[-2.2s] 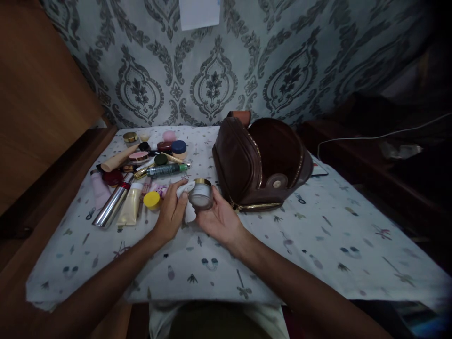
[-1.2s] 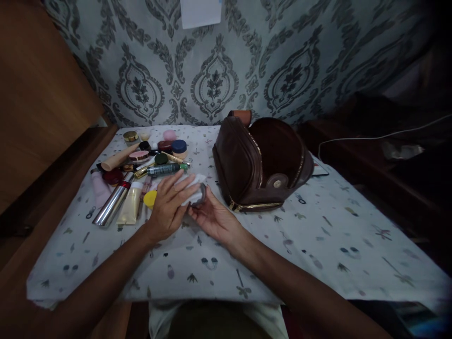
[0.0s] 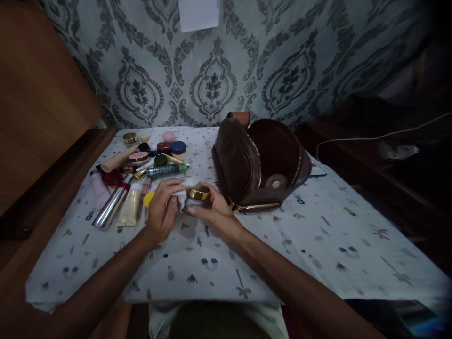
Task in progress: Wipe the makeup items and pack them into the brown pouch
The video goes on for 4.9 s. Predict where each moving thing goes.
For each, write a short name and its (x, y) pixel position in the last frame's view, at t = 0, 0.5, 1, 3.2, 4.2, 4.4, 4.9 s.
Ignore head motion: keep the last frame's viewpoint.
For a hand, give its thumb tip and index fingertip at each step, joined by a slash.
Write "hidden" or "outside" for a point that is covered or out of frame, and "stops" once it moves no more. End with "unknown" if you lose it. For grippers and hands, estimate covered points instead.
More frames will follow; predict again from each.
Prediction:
frosted jar with gold lid: (197, 199) (194, 203) (284, 126) hidden hidden hidden hidden
white wipe: (179, 198) (176, 209) (191, 212) (192, 218) (201, 211) (196, 211) (183, 210)
round pink compact: (138, 156) (138, 156) (138, 156) (138, 156) (138, 156) (136, 157) (170, 158)
left hand: (175, 196)/(187, 190) (173, 191)/(183, 186) (184, 200)/(192, 195) (192, 204)/(204, 203) (196, 214)/(205, 210) (196, 216)/(204, 212) (176, 192)/(184, 184)
right hand: (188, 208)/(194, 185) (189, 220)/(194, 186) (262, 136)/(271, 119) (264, 167)/(261, 162) (124, 160)/(140, 152) (126, 162)/(140, 153) (157, 171)/(169, 135)

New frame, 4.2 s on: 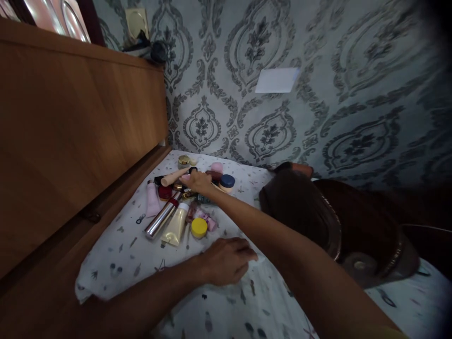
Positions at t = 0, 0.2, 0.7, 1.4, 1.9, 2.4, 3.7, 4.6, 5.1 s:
white wipe: (252, 261) (246, 258) (232, 252) (267, 253) (253, 240) (250, 236) (280, 265) (247, 229) (262, 250)
round pink compact: (186, 178) (187, 178) (230, 193) (252, 245) (250, 247) (258, 238) (268, 231) (250, 241) (249, 241)
left hand: (245, 262)/(256, 261) (245, 264)/(254, 263) (229, 229)/(237, 224) (259, 274)/(286, 276) (252, 244)/(258, 234) (255, 241)/(251, 223) (268, 286)/(293, 293) (247, 224)/(247, 216) (264, 260)/(279, 264)
right hand: (180, 180)/(192, 175) (180, 181)/(192, 175) (222, 204)/(241, 175) (250, 262)/(256, 233) (244, 264)/(261, 235) (261, 259)/(271, 226) (298, 231)/(276, 235) (276, 236)/(254, 231) (272, 240)/(256, 235)

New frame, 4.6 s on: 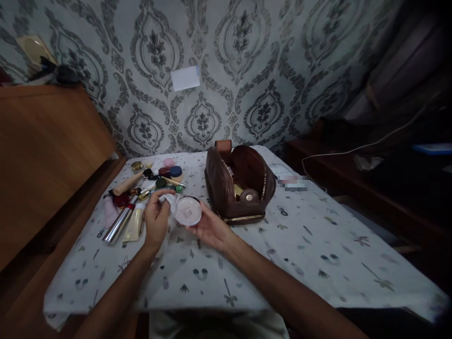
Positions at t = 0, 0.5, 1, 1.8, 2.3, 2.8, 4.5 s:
white wipe: (172, 202) (179, 211) (179, 212) (179, 219) (171, 214) (193, 232) (207, 232)
round pink compact: (189, 211) (187, 211) (189, 208) (188, 222) (187, 219) (216, 193) hidden
left hand: (170, 198)/(172, 193) (181, 217)/(190, 216) (177, 217)/(185, 209) (181, 213)/(183, 207) (178, 200)/(177, 200) (202, 209)/(201, 206) (215, 218)/(211, 222)
right hand: (197, 199)/(185, 202) (194, 203)/(186, 204) (197, 203)/(190, 202) (181, 236)/(184, 210) (180, 237)/(188, 204) (208, 213)/(220, 177) (221, 178)/(222, 175)

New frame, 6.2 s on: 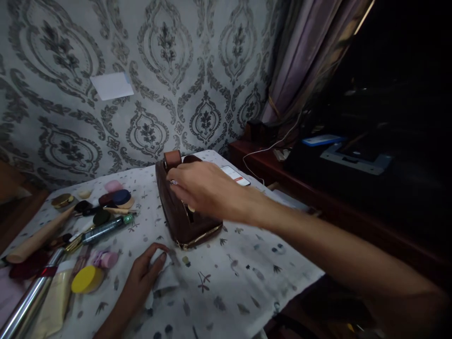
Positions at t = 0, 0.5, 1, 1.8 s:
white wipe: (162, 278) (160, 271) (160, 263) (162, 274)

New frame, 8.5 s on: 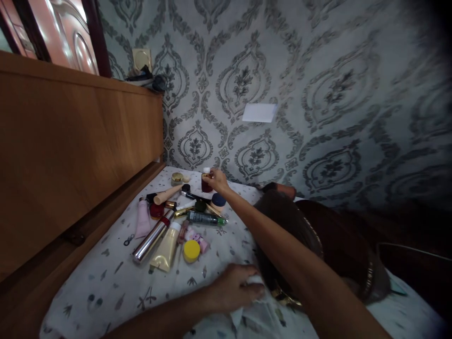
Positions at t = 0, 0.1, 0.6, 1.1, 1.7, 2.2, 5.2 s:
white wipe: (247, 292) (243, 296) (231, 255) (242, 263) (220, 241) (232, 250) outside
dark red bottle with white cap: hidden (207, 183) (241, 210) (244, 269) (232, 267) (240, 260) (363, 337)
left hand: (262, 292)/(265, 293) (262, 286)/(262, 287) (233, 235)/(230, 237) (242, 254)/(239, 233) (222, 228)/(224, 230) (227, 237)/(224, 229) outside/(365, 314)

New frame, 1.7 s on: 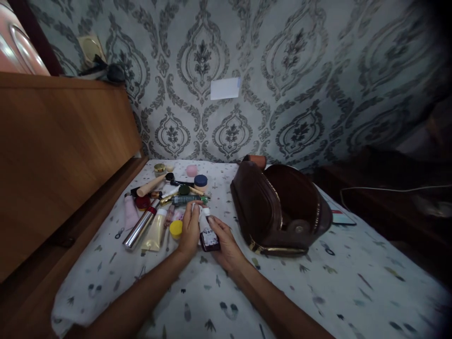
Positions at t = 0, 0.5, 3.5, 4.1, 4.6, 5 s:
white wipe: (197, 215) (211, 220) (294, 269) (290, 269) (285, 266) (286, 267)
dark red bottle with white cap: (208, 233) (215, 226) (304, 257) (300, 257) (296, 254) (297, 254)
left hand: (197, 203)/(201, 205) (203, 210)/(203, 205) (301, 272)/(305, 240) (297, 273)/(297, 239) (290, 270)/(293, 235) (289, 270)/(291, 235)
right hand: (208, 218)/(204, 216) (219, 211)/(214, 209) (244, 205)/(241, 198) (253, 198)/(248, 189) (253, 194)/(251, 188) unknown

